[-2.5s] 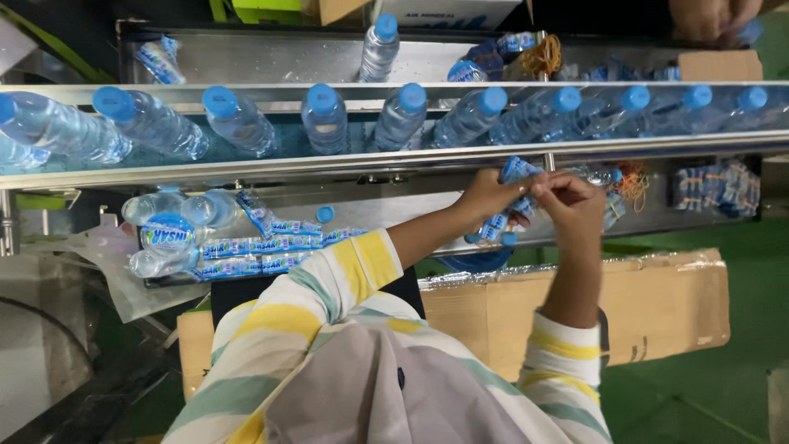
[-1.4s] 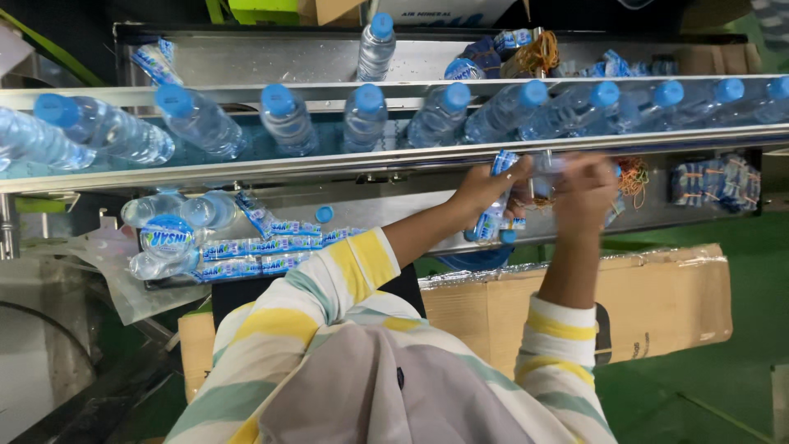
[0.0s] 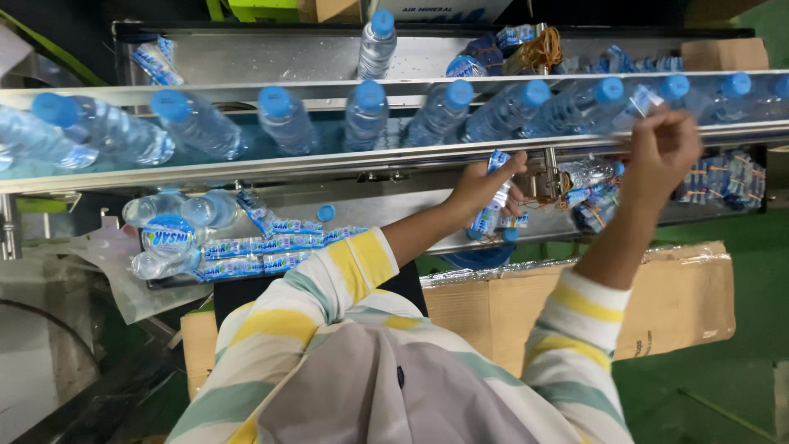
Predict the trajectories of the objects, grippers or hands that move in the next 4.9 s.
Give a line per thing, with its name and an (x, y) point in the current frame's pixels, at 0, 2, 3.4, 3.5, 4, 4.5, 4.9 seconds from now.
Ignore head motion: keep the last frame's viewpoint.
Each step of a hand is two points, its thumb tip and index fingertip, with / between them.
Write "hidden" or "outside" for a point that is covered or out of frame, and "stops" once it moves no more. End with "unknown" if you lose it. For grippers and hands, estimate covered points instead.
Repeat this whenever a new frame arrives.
stack of blue bottle labels: (492, 196) (485, 194) (485, 183) (486, 180) (492, 186) (490, 188) (503, 180)
blue label sleeve: hidden hidden hidden hidden (571, 153) (621, 107) hidden
left hand: (521, 155)/(527, 173) (512, 174)/(505, 183) (514, 162)/(504, 171) (514, 161)/(500, 173) (525, 161)/(512, 177) (509, 182)/(518, 172) (537, 160)/(512, 171)
right hand: (637, 123)/(639, 123) (618, 82)/(697, 81) (533, 175)/(557, 159) (514, 181)/(524, 175) (580, 153)/(583, 154) (596, 101)/(672, 66) (541, 169)/(545, 167)

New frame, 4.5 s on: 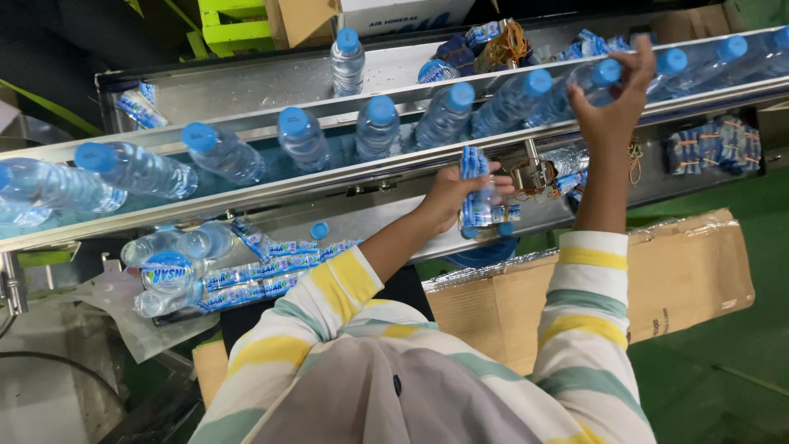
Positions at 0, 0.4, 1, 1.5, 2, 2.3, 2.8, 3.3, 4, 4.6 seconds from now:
stack of blue bottle labels: (476, 187) (487, 178) (480, 182) (477, 179) (467, 183) (459, 180) (449, 201) (426, 194) (436, 199) (422, 210)
left hand: (493, 180)/(502, 168) (516, 154)/(494, 168) (493, 173)/(505, 164) (502, 152)/(481, 170) (480, 184)/(493, 164) (488, 154)/(484, 166) (460, 187)/(473, 185) (450, 167)/(431, 189) (451, 188)/(459, 178) (435, 184)/(445, 198)
right hand: (570, 88)/(637, 45) (523, 162)/(527, 160) (535, 93)/(574, 59) (519, 152)/(526, 153) (504, 96)/(534, 64) (520, 115)/(594, 72) (462, 96)/(470, 101) (454, 171)/(467, 161) (474, 114)/(549, 55) (437, 106)/(443, 107)

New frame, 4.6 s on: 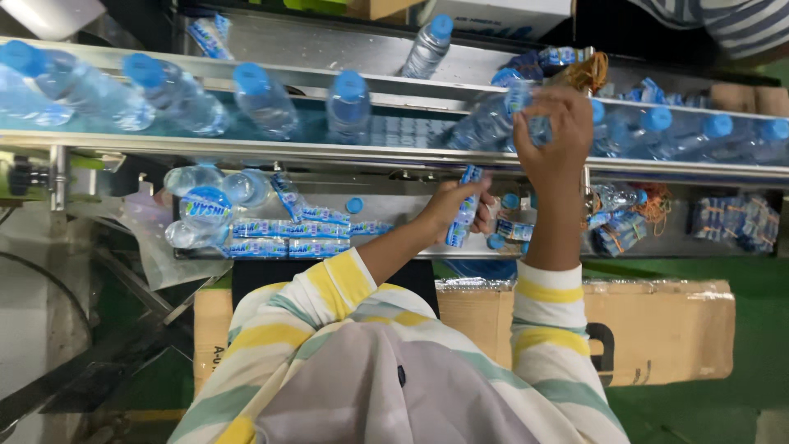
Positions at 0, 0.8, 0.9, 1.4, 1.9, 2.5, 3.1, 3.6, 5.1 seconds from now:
stack of blue bottle labels: (465, 206) (410, 204) (403, 210) (375, 211) (390, 206) (382, 205) (390, 198) (383, 207) (399, 205)
blue label sleeve: hidden (467, 156) (455, 111) hidden hidden hidden hidden hidden hidden
blue label sleeve: hidden hidden hidden hidden (412, 194) (481, 120) hidden hidden hidden
blue label sleeve: hidden hidden hidden hidden hidden hidden (409, 200) (452, 100) hidden
left hand: (486, 185)/(490, 201) (422, 169)/(437, 194) (413, 180)/(430, 194) (390, 191)/(403, 187) (403, 179)/(411, 197) (405, 188)/(411, 184) (414, 177)/(409, 191) (395, 201)/(409, 198) (419, 194)/(424, 184)
right hand: (520, 108)/(527, 111) (468, 162)/(477, 161) (448, 135)/(459, 137) (417, 112)/(461, 70) (416, 181)/(417, 188) (460, 113)/(508, 74) (415, 193)/(428, 187) (433, 104)/(454, 86) (506, 125)/(572, 90)

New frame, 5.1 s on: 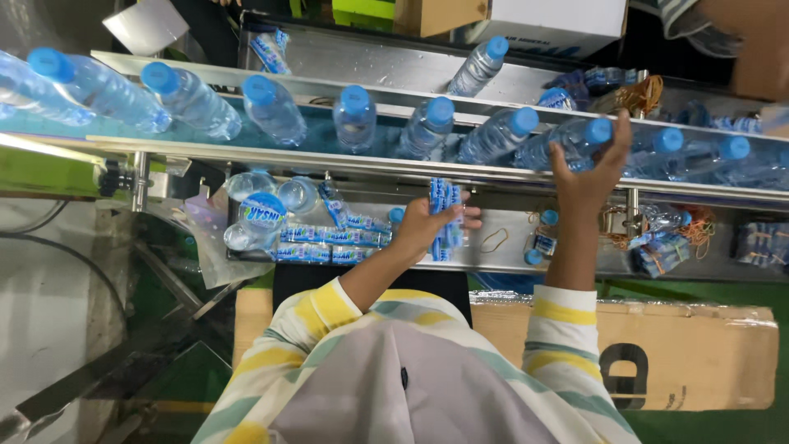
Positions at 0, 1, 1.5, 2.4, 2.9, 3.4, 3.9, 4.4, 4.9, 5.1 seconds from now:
stack of blue bottle labels: (444, 218) (441, 217) (430, 221) (426, 225) (432, 214) (429, 229) (433, 205) (424, 219) stops
blue label sleeve: hidden hidden (481, 166) (548, 119) hidden hidden hidden hidden hidden hidden
blue label sleeve: hidden hidden hidden hidden (447, 222) (514, 128) hidden hidden hidden hidden
blue label sleeve: hidden hidden hidden hidden hidden hidden hidden (498, 117) (515, 133) hidden
left hand: (465, 209)/(469, 199) (458, 203)/(465, 191) (445, 187)/(453, 212) (445, 216)/(455, 200) (460, 192)/(454, 211) (438, 225)/(453, 215) (459, 181)/(459, 192) (433, 202)/(445, 212) (444, 214)/(454, 203) (449, 201)/(451, 208)
right hand: (554, 145)/(627, 115) (516, 145)/(574, 103) (475, 171)/(490, 173) (531, 125)/(561, 119) (461, 207)/(472, 200) (500, 117)/(510, 111) (514, 153)/(604, 130) (494, 142)/(502, 143) (496, 136)/(543, 96) (502, 158)/(583, 123)

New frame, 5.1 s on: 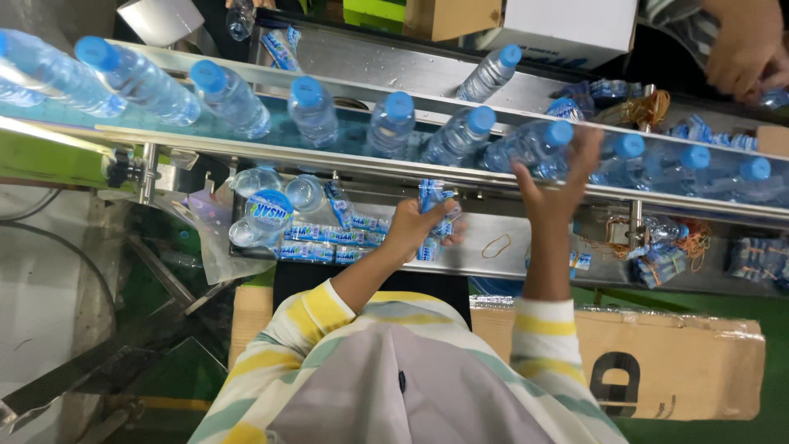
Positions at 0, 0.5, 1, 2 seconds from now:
left hand: (459, 203)/(459, 210) (434, 210)/(447, 216) (453, 198)/(462, 201) (445, 219)/(461, 207)
right hand: (513, 162)/(597, 131) (542, 144)/(550, 146) (559, 145)/(619, 127) (534, 125)/(543, 117)

